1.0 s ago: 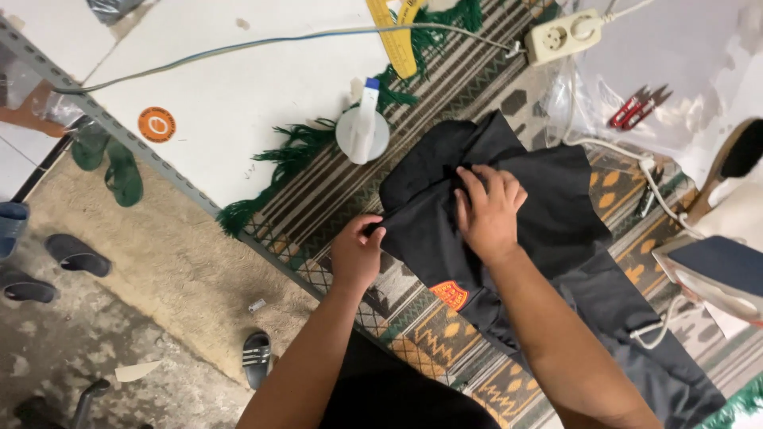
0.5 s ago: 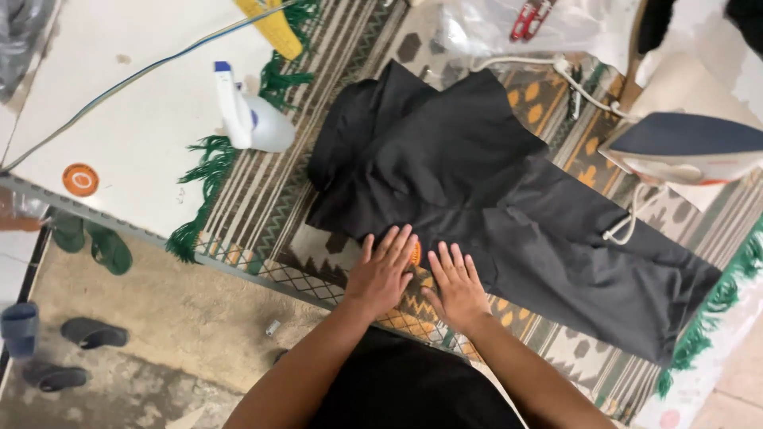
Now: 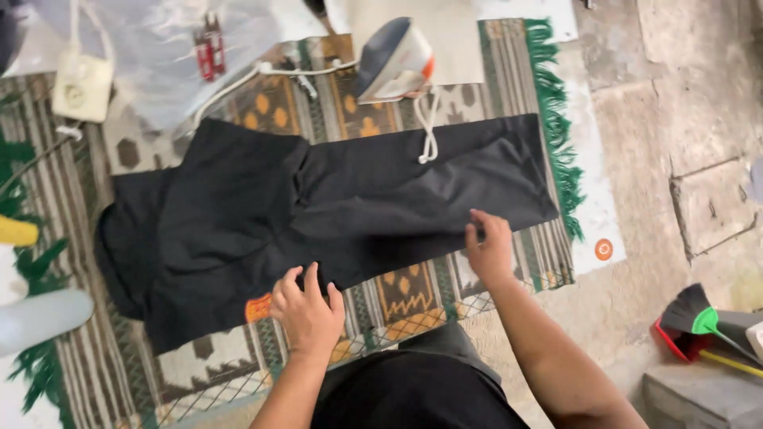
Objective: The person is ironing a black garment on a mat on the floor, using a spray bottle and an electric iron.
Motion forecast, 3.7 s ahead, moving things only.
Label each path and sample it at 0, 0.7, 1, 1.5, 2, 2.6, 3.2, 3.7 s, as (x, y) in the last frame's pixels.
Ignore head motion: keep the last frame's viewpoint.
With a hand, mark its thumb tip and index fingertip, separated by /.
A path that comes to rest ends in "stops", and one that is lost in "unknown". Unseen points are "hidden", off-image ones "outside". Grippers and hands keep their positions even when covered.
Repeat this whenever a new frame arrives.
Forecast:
black garment with orange patches: (328, 220) (361, 189) (382, 179) (362, 187) (383, 181) (371, 212) (358, 210) (353, 213)
left hand: (329, 289)/(312, 270) (489, 158)/(481, 143) (505, 147)/(501, 145) (517, 150)/(514, 148) (514, 190)/(519, 178) (297, 277)/(264, 261) (295, 287)/(254, 272) (351, 250)/(319, 227)
right hand: (469, 229)/(470, 215) (533, 201)/(534, 207) (550, 217)/(545, 219) (542, 229)/(546, 230) (533, 214)/(538, 192) (512, 221)/(523, 192) (511, 227)/(520, 200) (432, 201)/(433, 188)

